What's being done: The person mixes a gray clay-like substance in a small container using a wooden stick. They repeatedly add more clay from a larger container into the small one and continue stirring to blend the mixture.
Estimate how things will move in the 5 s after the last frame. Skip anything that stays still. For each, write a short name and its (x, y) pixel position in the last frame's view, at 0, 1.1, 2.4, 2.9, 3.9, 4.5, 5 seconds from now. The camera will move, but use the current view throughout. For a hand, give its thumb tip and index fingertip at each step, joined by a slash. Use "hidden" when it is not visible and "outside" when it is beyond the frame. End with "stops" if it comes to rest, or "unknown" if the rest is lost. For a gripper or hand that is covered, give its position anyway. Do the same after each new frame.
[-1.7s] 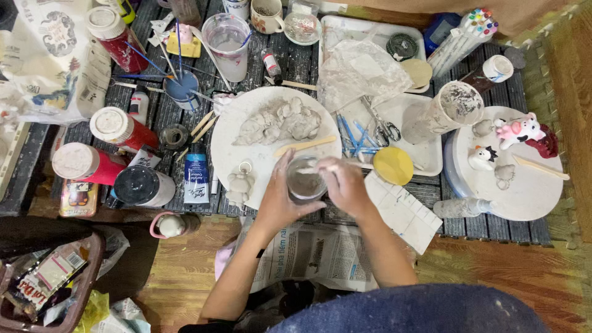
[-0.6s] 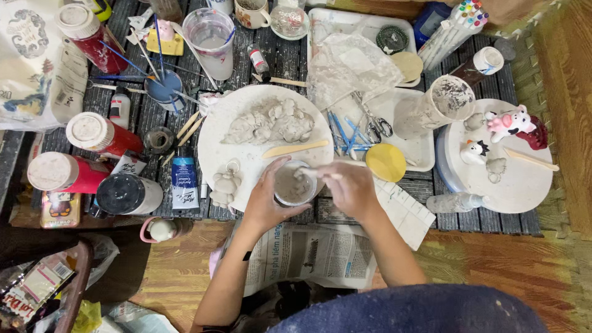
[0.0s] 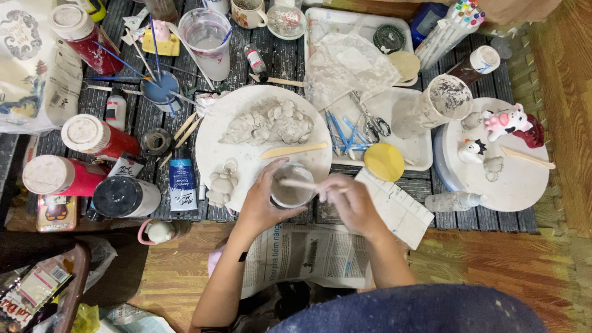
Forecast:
tall clay-smeared plastic cup: (432, 106) (429, 103) (263, 173) (263, 176) (266, 174) (267, 172) (267, 177)
wooden stirring stick: (305, 185) (337, 190) stops
wooden clay spatula: hidden hidden (262, 198) (277, 189) (302, 173) (299, 177) hidden
left hand: (303, 210)/(283, 160) (299, 209)/(270, 158) (260, 153)/(241, 127) (263, 162)/(240, 132) (262, 167)/(232, 131) (245, 168)/(232, 133) (247, 175)/(233, 138)
right hand: (329, 186)/(321, 190) (405, 112)/(453, 98) (291, 220)/(268, 208) (285, 212)/(267, 204) (324, 180)/(323, 175) (314, 188)/(312, 177) (317, 182)/(314, 176)

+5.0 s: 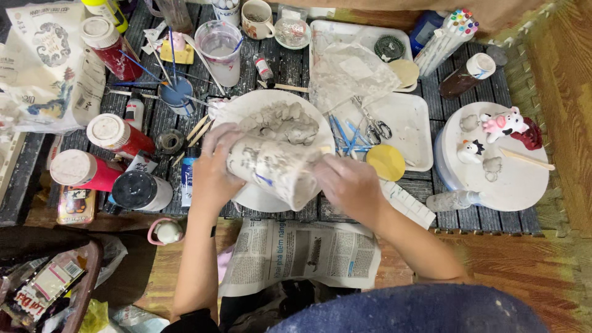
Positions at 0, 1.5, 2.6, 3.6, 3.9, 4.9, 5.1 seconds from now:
tall clay-smeared plastic cup: (273, 168) (266, 157) (263, 162) (260, 146) (185, 83) (210, 84) (208, 84)
wooden clay spatula: hidden (312, 184) hidden (303, 175) (338, 173) (317, 186) (313, 186)
left hand: (254, 172)/(242, 135) (238, 145)/(232, 125) (239, 160)/(242, 131) (218, 132)/(219, 113) (227, 130)/(188, 103) (237, 124)/(194, 94) (273, 178)/(234, 143)
right hand: (320, 179)/(317, 172) (329, 191)/(312, 191) (271, 179)/(263, 163) (322, 182)/(306, 177) (359, 188)/(348, 180) (334, 200)/(329, 186) (330, 203)/(326, 189)

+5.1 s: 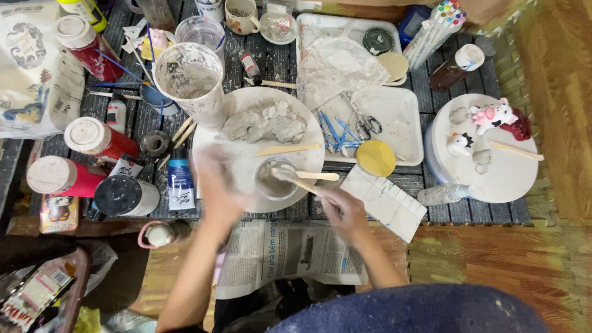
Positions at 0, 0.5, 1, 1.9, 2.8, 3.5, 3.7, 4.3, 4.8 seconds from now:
tall clay-smeared plastic cup: (194, 85) (194, 85) (194, 85) (194, 85) (194, 85) (214, 145) (233, 162) (248, 163) (249, 163)
wooden clay spatula: (305, 185) (309, 194) (327, 199) (313, 200) (334, 207) (324, 173) (265, 177) hidden hidden
left hand: (263, 179)/(221, 144) (295, 195)/(262, 148) (297, 195)/(264, 149) (293, 196)/(263, 149) (292, 204)/(253, 152) (218, 130)/(201, 110) (238, 161)/(213, 128) (242, 156)/(222, 132) (235, 166)/(223, 136)
right hand: (323, 201)/(318, 187) (328, 211)/(323, 202) (346, 214)/(344, 206) (342, 219)/(334, 207) (355, 217)/(349, 209) (350, 178)/(349, 166) (307, 189)/(307, 188) (270, 173)/(266, 167) (264, 177)/(257, 164)

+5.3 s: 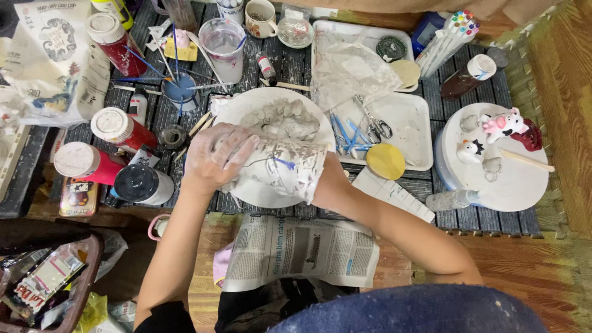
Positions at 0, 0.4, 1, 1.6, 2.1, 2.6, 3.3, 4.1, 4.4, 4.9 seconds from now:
tall clay-smeared plastic cup: (273, 165) (274, 161) (259, 155) (232, 153) (229, 161) (250, 157) (252, 154) stops
wooden clay spatula: hidden hidden hidden (309, 161) (315, 180) hidden hidden hidden hidden hidden
left hand: (246, 142)/(253, 137) (251, 141)/(261, 140) (239, 143)/(246, 142) (227, 141)/(196, 120) (218, 137)/(206, 121) (248, 150)/(233, 117) (247, 150)/(231, 117) (244, 151)/(229, 118) (245, 148)/(230, 119) (248, 152)/(230, 118)
right hand: (279, 185)/(277, 157) (285, 161)/(274, 151) (302, 167)/(299, 176) (336, 176)/(329, 166) (340, 185)/(337, 175) (276, 159)/(263, 140) (275, 159)/(268, 147) (279, 162)/(275, 157) (275, 167)/(271, 156) (274, 163)/(273, 159)

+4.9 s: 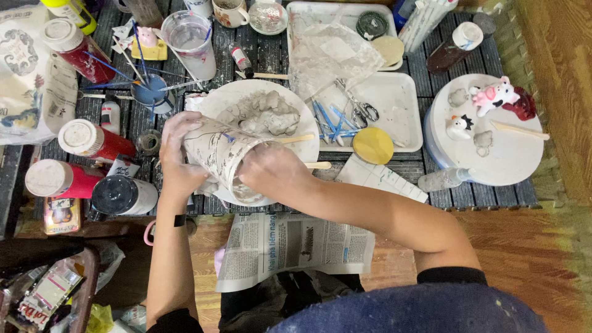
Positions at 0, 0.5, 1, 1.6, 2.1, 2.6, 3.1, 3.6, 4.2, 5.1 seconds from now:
tall clay-smeared plastic cup: (225, 155) (223, 155) (236, 143) (242, 141) (255, 138) (231, 130) (129, 92) (247, 12) (288, 27) (272, 35)
wooden clay spatula: hidden hidden hidden hidden hidden (275, 156) (304, 154) (331, 171) (341, 176) (303, 192)
left hand: (226, 156)/(200, 123) (222, 155)/(193, 123) (229, 148)/(206, 120) (215, 136)/(204, 118) (224, 132)/(223, 107) (207, 125)/(189, 102) (185, 126)/(146, 106) (272, 55)/(236, 17) (286, 60)/(254, 27) (291, 193)/(254, 158)
right hand: (254, 165)/(252, 161) (250, 165)/(243, 149) (262, 160)/(257, 150) (276, 160)/(264, 160) (299, 160)/(289, 167) (301, 158)/(285, 154) (337, 165)/(325, 159) (355, 188)/(348, 176) (362, 193)/(357, 180) (325, 215)/(321, 206)

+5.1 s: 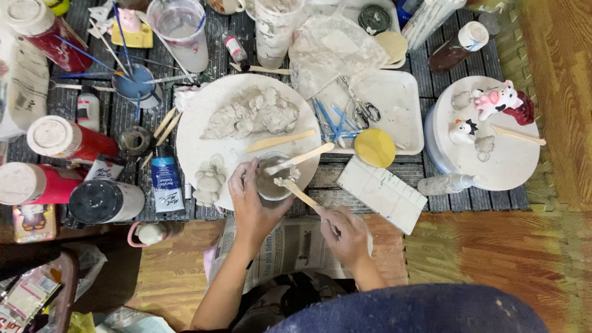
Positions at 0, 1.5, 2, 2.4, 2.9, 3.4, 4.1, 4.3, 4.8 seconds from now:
wooden stirring stick: (300, 158) (300, 158) (300, 158) (300, 158) (300, 158) (290, 166) (307, 175) (314, 171) (317, 195)
wooden clay spatula: (302, 195) (314, 189) (306, 186) (323, 192) (313, 154) (293, 143) stops
right hand: (323, 219)/(320, 210) (337, 209)/(333, 195) (330, 202)/(326, 190) (350, 207)/(345, 200) (335, 170)/(332, 159) (310, 161)/(299, 160) (308, 184)/(320, 175) (312, 180)/(325, 173) (311, 217)/(323, 200)

